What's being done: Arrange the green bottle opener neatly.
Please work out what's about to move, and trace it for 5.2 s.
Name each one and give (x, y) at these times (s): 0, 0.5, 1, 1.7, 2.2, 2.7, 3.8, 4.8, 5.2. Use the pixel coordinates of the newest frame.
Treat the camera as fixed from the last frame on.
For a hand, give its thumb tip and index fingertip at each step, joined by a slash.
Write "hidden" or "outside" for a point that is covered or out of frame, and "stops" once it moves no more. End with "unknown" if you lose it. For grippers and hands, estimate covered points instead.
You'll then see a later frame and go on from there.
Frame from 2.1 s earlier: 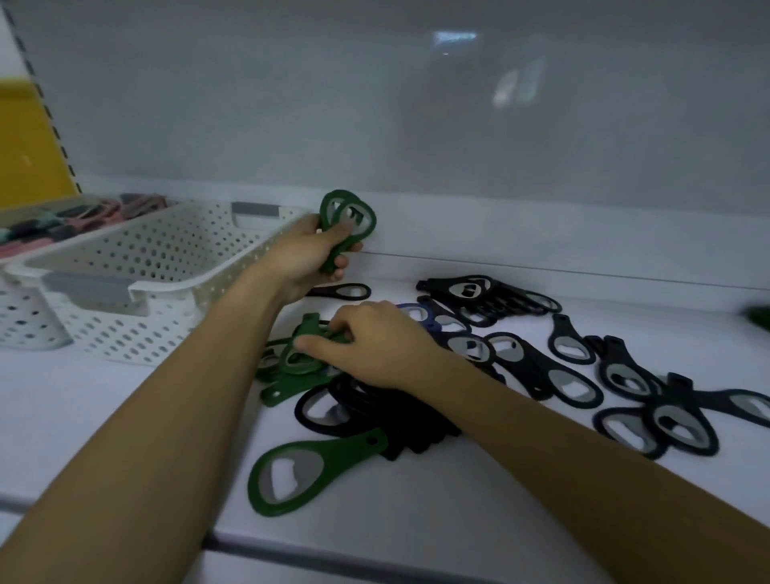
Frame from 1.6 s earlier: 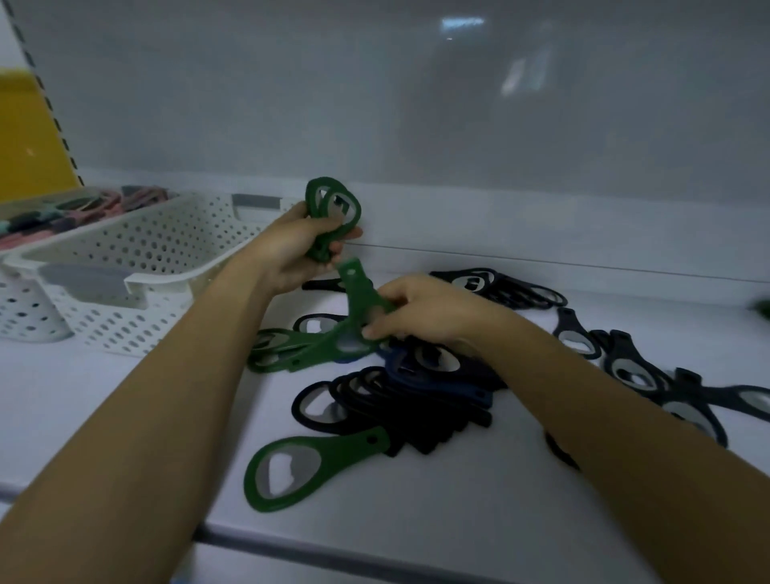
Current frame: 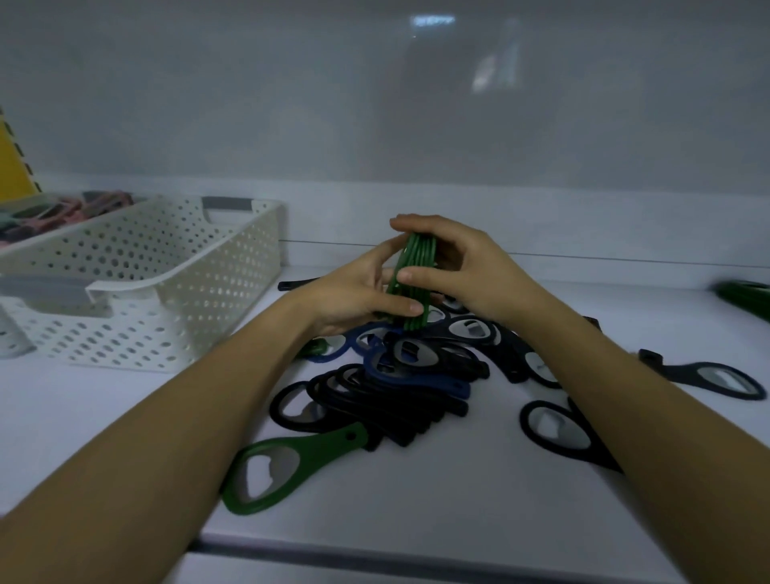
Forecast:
stack of green bottle openers: (415, 277) (397, 269) (379, 256) (374, 220) (702, 226) outside outside hidden hidden
small bunch of green bottle openers: (313, 348) (313, 348) (313, 348) (313, 348) (313, 348) hidden hidden (267, 354) (296, 334)
left hand: (418, 311)/(423, 238) (423, 279)/(419, 210) (399, 242)/(388, 191) (389, 186)/(385, 160) (732, 170)/(722, 141) outside outside (279, 392)/(288, 355) (276, 344)/(285, 318)
right hand: (396, 270)/(387, 219) (433, 226)/(430, 202) (395, 275)/(411, 269) (373, 263)/(409, 250) (671, 282)/outside outside outside (341, 376)/(334, 350) (323, 379)/(321, 357)

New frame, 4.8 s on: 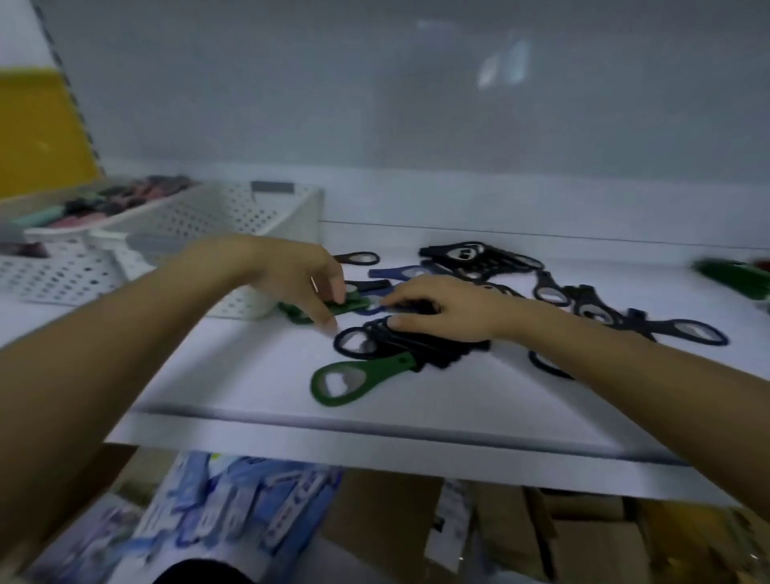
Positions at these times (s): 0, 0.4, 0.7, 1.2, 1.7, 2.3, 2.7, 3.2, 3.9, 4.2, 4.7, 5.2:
green bottle opener: (359, 377) (359, 377) (353, 356) (517, 252) (524, 234) hidden hidden hidden hidden hidden hidden hidden
small bunch of green bottle openers: (327, 305) (335, 296) (354, 293) (382, 280) (526, 248) (541, 257) (546, 258) (556, 243) outside (759, 251) (744, 260) outside
left hand: (339, 333)/(342, 307) (327, 302)/(331, 282) (333, 284)/(346, 277) (359, 276)/(373, 265) (502, 265)/(502, 246) (519, 270)/(508, 251) (517, 257)/(515, 241) (541, 233)/(537, 221) (740, 305)/(709, 295) (730, 304)/(709, 293) (727, 306)/(710, 294) (749, 296)/(700, 299)
right hand: (387, 321)/(377, 305) (376, 320)/(370, 307) (371, 351)/(360, 339) (526, 266)/(514, 265) (556, 251)/(529, 242) (544, 274)/(532, 256) (547, 277)/(541, 252) (563, 266)/(552, 238) outside outside (762, 265)/(760, 266) outside

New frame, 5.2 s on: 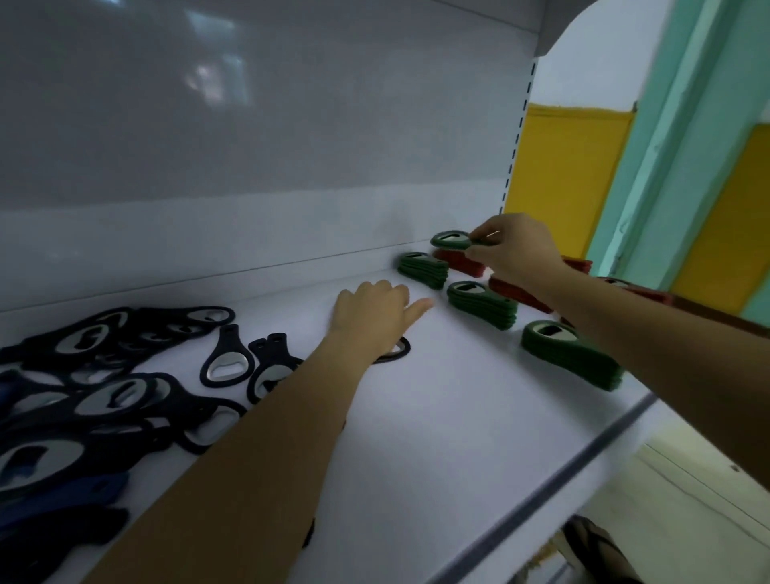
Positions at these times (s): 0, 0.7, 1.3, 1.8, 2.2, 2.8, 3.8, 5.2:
small bunch of green bottle openers: (457, 240) (476, 283) (564, 326) (569, 334) (569, 332) hidden hidden hidden
left hand: (426, 296)/(399, 304) (436, 293)/(408, 317) (447, 298)/(447, 301) (441, 306)/(444, 307) stops
right hand: (469, 243)/(471, 233) (482, 291)/(489, 277) (577, 334)/(575, 318) (585, 341)/(574, 325) (587, 336)/(576, 320) (569, 316)/(563, 296) (446, 297)/(439, 281) (448, 290)/(459, 270)

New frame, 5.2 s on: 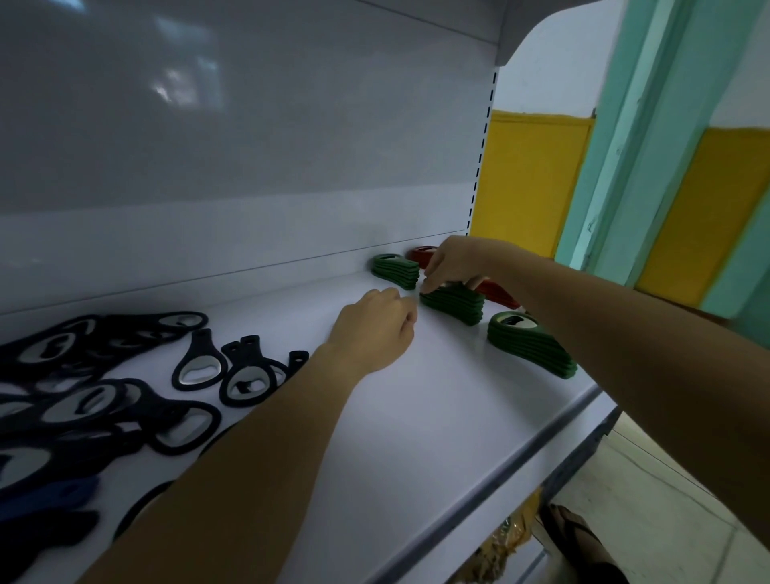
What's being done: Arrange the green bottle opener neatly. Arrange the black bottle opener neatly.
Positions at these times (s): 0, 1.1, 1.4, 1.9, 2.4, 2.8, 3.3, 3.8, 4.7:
stack of black bottle openers: hidden hidden hidden hidden (111, 332) (104, 328) (115, 340) (117, 355) (69, 349)
black bottle opener: hidden hidden (278, 389) (258, 387) (232, 379) (230, 368) (240, 327) hidden hidden
black bottle opener: (248, 377) (248, 377) (248, 377) (248, 377) (248, 377) (248, 377) (248, 377) (248, 377) (238, 332)
left hand: (409, 308)/(411, 309) (324, 223)/(331, 222) (270, 245)/(286, 243) (250, 391)/(253, 380) (98, 283)/(146, 299) (103, 311)/(97, 261) (106, 293)/(119, 272) (118, 328)/(124, 294) (54, 278)/(75, 262)
right hand: (418, 289)/(429, 270) (371, 257)/(366, 245) (317, 373)/(298, 356) (295, 370)/(291, 358) (142, 336)/(141, 322) (215, 380)/(246, 353) (250, 303)/(236, 288) (167, 344)/(133, 335) (183, 317)/(164, 312)

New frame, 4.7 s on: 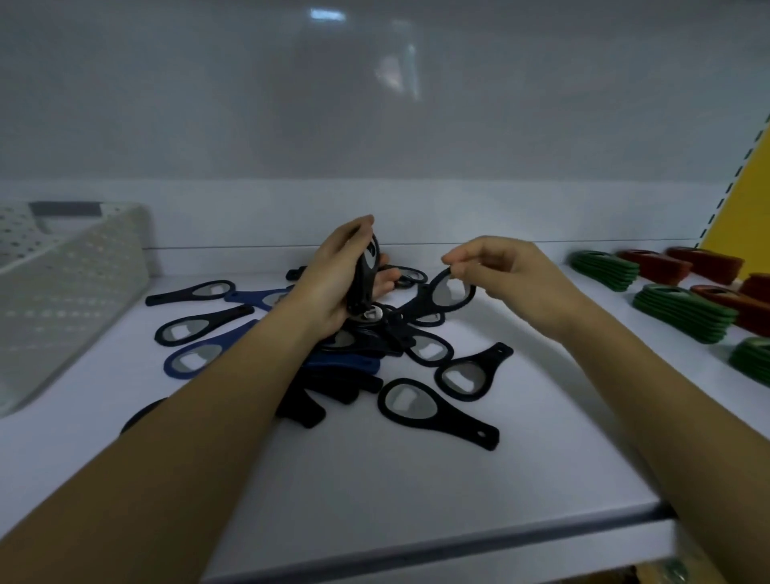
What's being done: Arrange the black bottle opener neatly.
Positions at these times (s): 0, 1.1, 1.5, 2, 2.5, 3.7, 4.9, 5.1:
stack of black bottle openers: (365, 275) (314, 261) (350, 271) (357, 269) (329, 264) (394, 278) (404, 264) (416, 264)
black bottle opener: (375, 315) (368, 314) (408, 237) hidden hidden hidden hidden hidden
black bottle opener: hidden (347, 339) (347, 339) (347, 339) (385, 293) hidden hidden hidden
left hand: (370, 224)/(379, 215) (316, 224)/(314, 212) (357, 231)/(361, 208) (368, 232)/(367, 199) (328, 227)/(330, 205) (412, 239)/(417, 214) (416, 223)/(422, 201) (396, 207)/(412, 194)
right hand: (448, 267)/(441, 260) (395, 341)/(384, 323) (438, 249)/(434, 237) (388, 301)/(391, 284) (421, 286)/(415, 280) (404, 302)/(420, 292) (400, 305)/(439, 301) (413, 302)/(450, 299)

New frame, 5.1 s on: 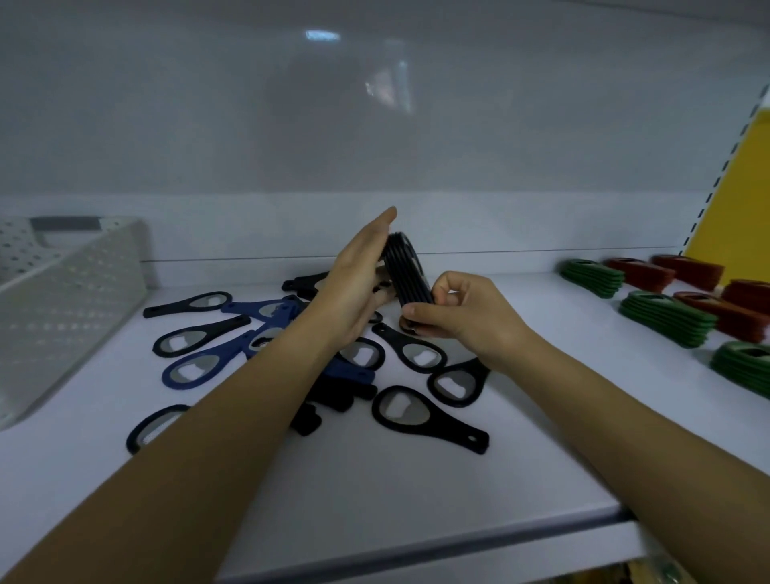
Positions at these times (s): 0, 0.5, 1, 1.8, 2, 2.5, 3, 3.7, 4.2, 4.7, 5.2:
stack of black bottle openers: (408, 275) (560, 269) (541, 277) (535, 277) stops
black bottle opener: (460, 382) (460, 382) (460, 382) (460, 382) (472, 380) (358, 265) (356, 285) (347, 274) (379, 298) (344, 272) (342, 288)
black bottle opener: (414, 349) (414, 349) (414, 349) (414, 349) (414, 349) (414, 349) (414, 349) (404, 349) (404, 301) hidden hidden
black bottle opener: (361, 353) (361, 353) (361, 353) (361, 353) (361, 353) (361, 353) (361, 353) (361, 353) (361, 353) (361, 353) (401, 310)
left hand: (389, 221)/(404, 207) (472, 310)/(468, 340) (474, 318)/(466, 337) (435, 311)/(442, 311) (422, 317)/(437, 306) (359, 241)/(347, 225) (357, 255)/(368, 256) (350, 252)/(352, 241) (384, 248)/(422, 283) (346, 235)/(358, 215) (357, 244)/(373, 238)
right hand: (406, 311)/(441, 308) (563, 293)/(577, 287) (543, 291)/(561, 280) (491, 327)/(467, 313) (495, 381)/(469, 364) (394, 273)/(380, 263) (425, 326)/(431, 325) (395, 361)/(405, 344) (401, 298)/(404, 271) (364, 335)/(361, 329) (405, 295)/(395, 279)

